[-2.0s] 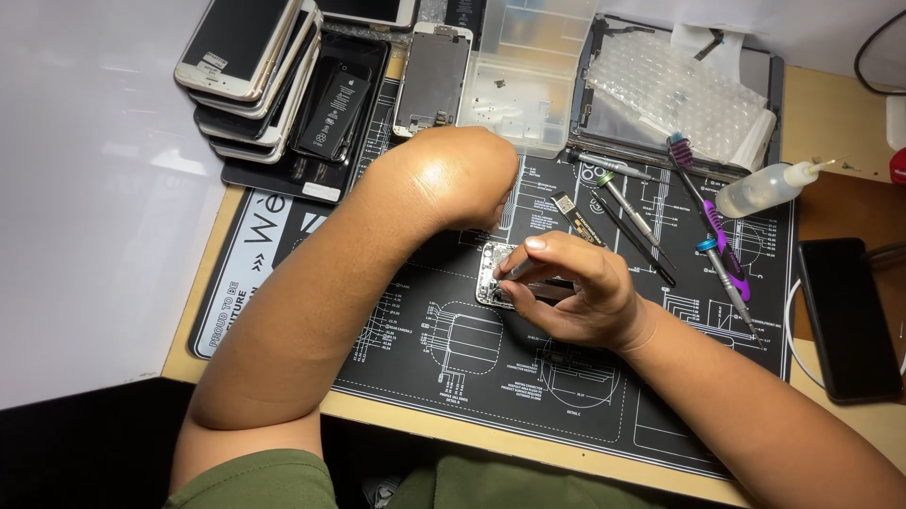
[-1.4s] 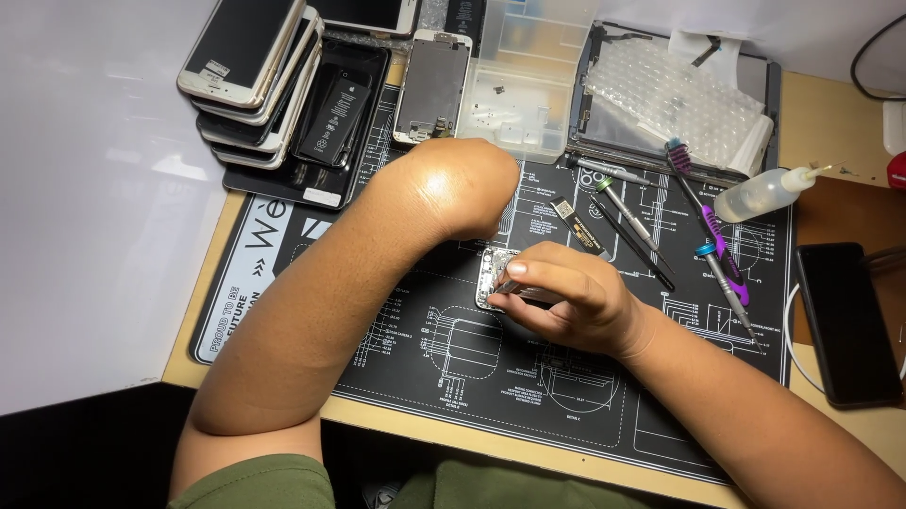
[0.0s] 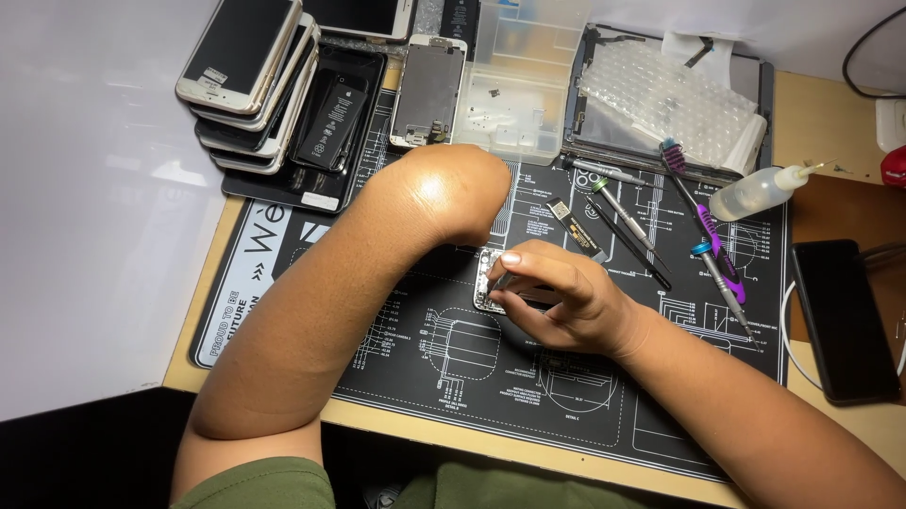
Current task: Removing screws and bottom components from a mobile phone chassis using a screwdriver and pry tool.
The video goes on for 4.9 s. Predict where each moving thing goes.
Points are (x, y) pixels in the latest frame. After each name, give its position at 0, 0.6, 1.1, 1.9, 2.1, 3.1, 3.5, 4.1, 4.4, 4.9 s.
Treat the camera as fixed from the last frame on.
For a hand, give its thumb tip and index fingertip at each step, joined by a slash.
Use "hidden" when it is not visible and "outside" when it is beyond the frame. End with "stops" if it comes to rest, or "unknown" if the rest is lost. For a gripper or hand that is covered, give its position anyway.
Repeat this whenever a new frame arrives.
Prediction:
silver precision screwdriver with red cap: (503, 281) (512, 269) (576, 207) (587, 196) (591, 197) (501, 306) (492, 303) (647, 180) (652, 180) (669, 185)
left hand: (464, 228)/(470, 219) (463, 233)/(472, 218) (494, 232)/(492, 233) (517, 222)/(508, 225) (514, 226)/(511, 230) (509, 185)/(491, 195) (509, 182)/(491, 193) (601, 154)/(592, 157) (597, 134)/(585, 131) (539, 131)/(539, 129)
right hand: (499, 293)/(501, 260) (509, 288)/(523, 233) (557, 227)/(631, 157) (561, 214)/(644, 151) (565, 213)/(652, 153) (503, 294)/(496, 289) (503, 288)/(503, 290) (611, 163)/(606, 170) (613, 163)/(631, 135) (638, 163)/(646, 127)

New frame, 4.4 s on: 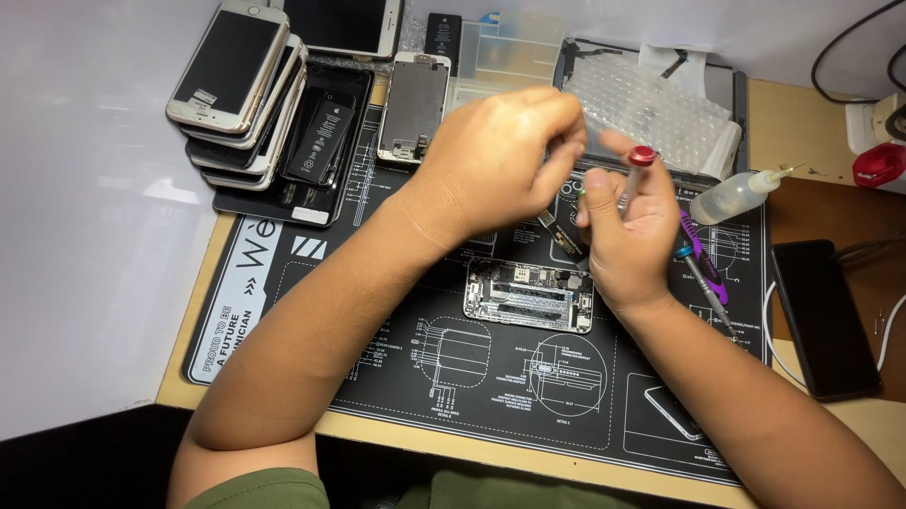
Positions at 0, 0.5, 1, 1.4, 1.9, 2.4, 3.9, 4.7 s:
silver precision screwdriver with red cap: (630, 188) (647, 192) (649, 192) (647, 189) (650, 187) (538, 260) (515, 265) (533, 248)
open silver phone chassis: (528, 296) (528, 296) (528, 296) (528, 296) (528, 296) (528, 296) (513, 295) (514, 308)
left hand: (573, 146)/(562, 143) (522, 143)/(522, 141) (515, 152)/(517, 152) (520, 152)/(520, 154) (497, 137)/(505, 131) (445, 252)/(451, 234) (446, 261)/(438, 259) (465, 269)/(455, 268)
right hand: (591, 173)/(608, 145) (616, 172)/(622, 137) (621, 171)/(620, 141) (619, 171)/(615, 144) (633, 172)/(619, 178) (536, 243)/(522, 270) (498, 317)/(536, 279) (525, 281)/(550, 281)

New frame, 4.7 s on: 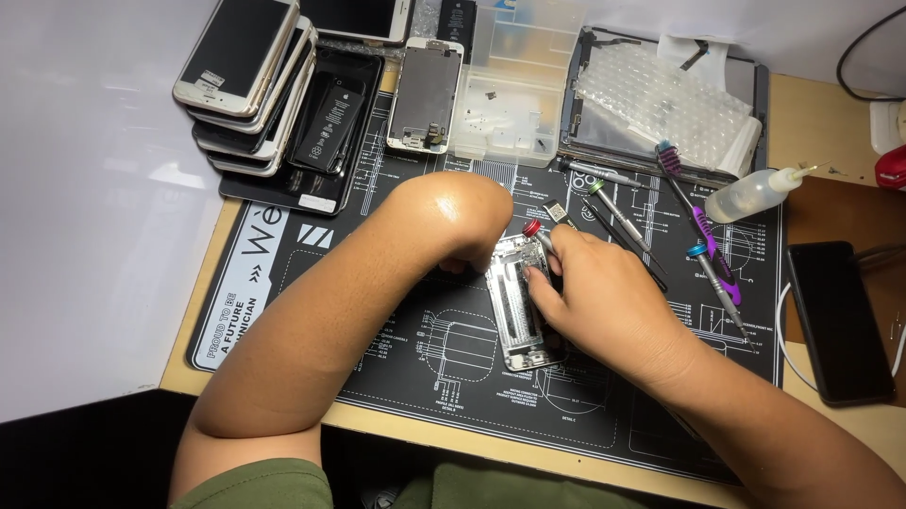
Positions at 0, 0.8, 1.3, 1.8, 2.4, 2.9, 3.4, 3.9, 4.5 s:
silver precision screwdriver with red cap: (545, 242) (610, 204) (620, 201) (581, 193) (553, 216) (547, 214) (532, 226) stops
left hand: (474, 262)/(465, 261) (487, 261)/(480, 234) (489, 268)/(482, 235) (491, 264)/(484, 230) (494, 275)/(473, 251) (486, 262)/(469, 254) (489, 262)/(486, 249) (490, 261)/(489, 246) (492, 260)/(475, 258)
right hand: (535, 276)/(562, 276) (605, 187)/(577, 214) (598, 190)/(613, 182) (562, 204)/(642, 133) (534, 233)/(572, 178) (533, 229)/(563, 178) (521, 236)/(529, 197) (530, 231)/(534, 185) (535, 234)/(548, 186)

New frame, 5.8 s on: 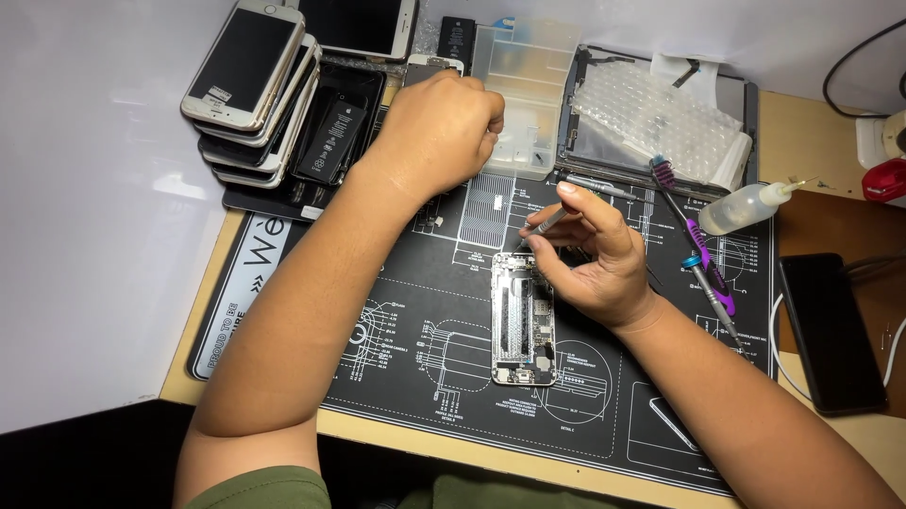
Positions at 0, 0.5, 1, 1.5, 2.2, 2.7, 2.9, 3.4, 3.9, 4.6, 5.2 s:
silver precision screwdriver with red cap: (548, 222) (559, 217) (607, 183) (620, 181) (616, 174) (614, 176) (605, 191) (543, 230) (538, 232) (528, 239) (531, 237)
left hand: (483, 131)/(487, 134) (486, 139)/(492, 147) (505, 207)/(507, 192) (510, 188)/(491, 179) (483, 146)/(471, 138) (484, 146)/(472, 141) (485, 147)/(472, 141) (483, 152)/(469, 149) (479, 150)/(465, 147) (480, 134)/(469, 133) (483, 130)/(473, 129)
right hand: (532, 242)/(561, 191) (547, 240)/(578, 181) (589, 193)/(670, 144) (601, 185)/(697, 153) (599, 183)/(668, 145) (596, 185)/(665, 146) (586, 202)/(649, 153) (531, 242)/(559, 200) (525, 246)/(546, 202) (525, 249)/(537, 213) (524, 249)/(541, 210)

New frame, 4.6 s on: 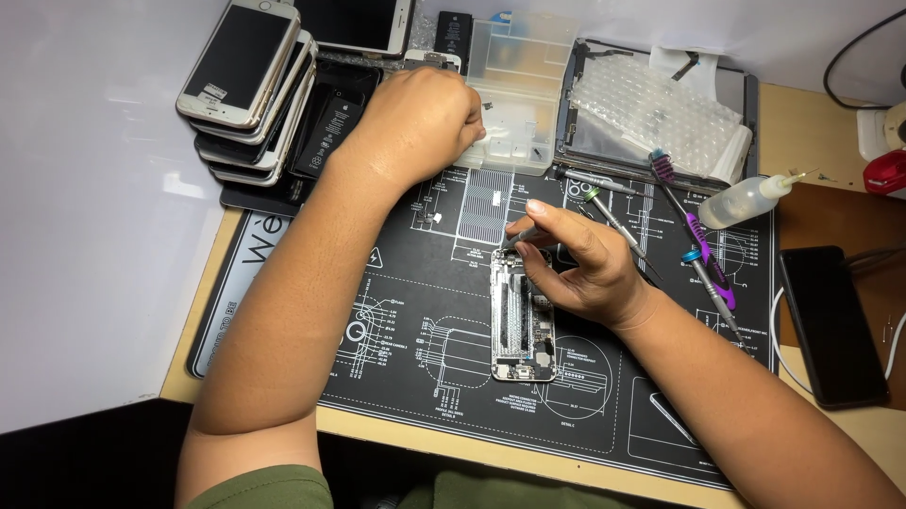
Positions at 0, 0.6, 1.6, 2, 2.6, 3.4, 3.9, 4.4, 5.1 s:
silver precision screwdriver with red cap: (527, 235) (530, 232) (532, 230) (533, 227) (518, 227) (528, 224) (532, 221) (536, 217) (580, 187)
left hand: (478, 130)/(466, 129) (481, 125)/(471, 124) (465, 251)/(472, 238) (484, 284)/(480, 244) (491, 290)/(478, 245) (493, 291)/(468, 248) (497, 288)/(473, 245) (462, 290)/(467, 255) (499, 225)/(498, 217)
right hand: (523, 245)/(535, 208) (522, 244)/(539, 205) (524, 240)/(536, 195) (521, 237)/(536, 188) (512, 241)/(512, 197) (516, 242)/(536, 183) (519, 240)/(544, 179) (523, 242)/(552, 168) (554, 205)/(631, 136)

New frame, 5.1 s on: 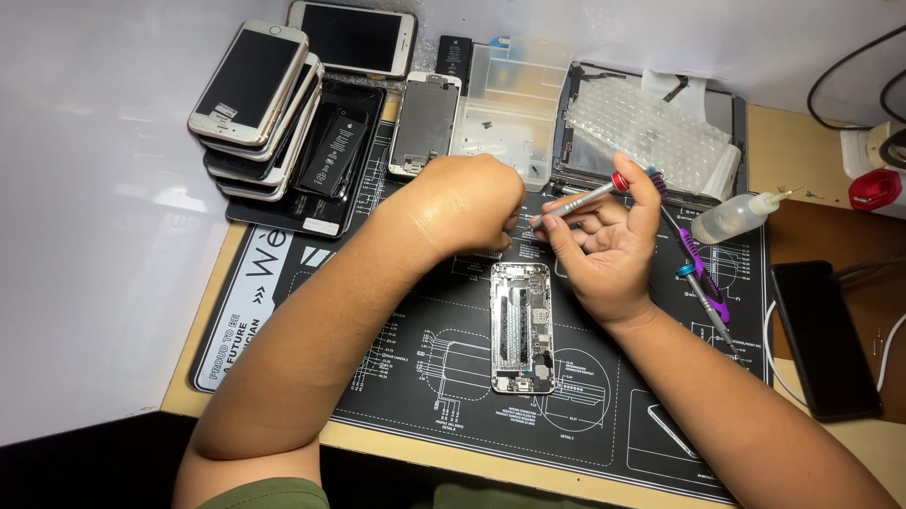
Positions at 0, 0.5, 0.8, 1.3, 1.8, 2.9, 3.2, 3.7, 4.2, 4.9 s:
silver precision screwdriver with red cap: (578, 204) (602, 200) (596, 201) (591, 201) (590, 201) (550, 245) (537, 250) (531, 244) (521, 245) (522, 246)
left hand: (500, 240)/(498, 232) (471, 149)/(467, 147) (459, 151)/(457, 156) (463, 159)/(457, 156) (466, 155)/(454, 155) (473, 178)/(464, 186) (466, 270)/(468, 257) (470, 270)/(472, 260) (449, 278)/(449, 279) (482, 313)/(469, 291)
right hand: (552, 221)/(626, 156) (570, 212)/(650, 162) (565, 217)/(643, 163) (563, 218)/(635, 163) (561, 218)/(634, 162) (529, 263)/(573, 206) (522, 263)/(544, 216) (519, 259)/(535, 208) (510, 263)/(524, 208) (511, 266)/(533, 203)

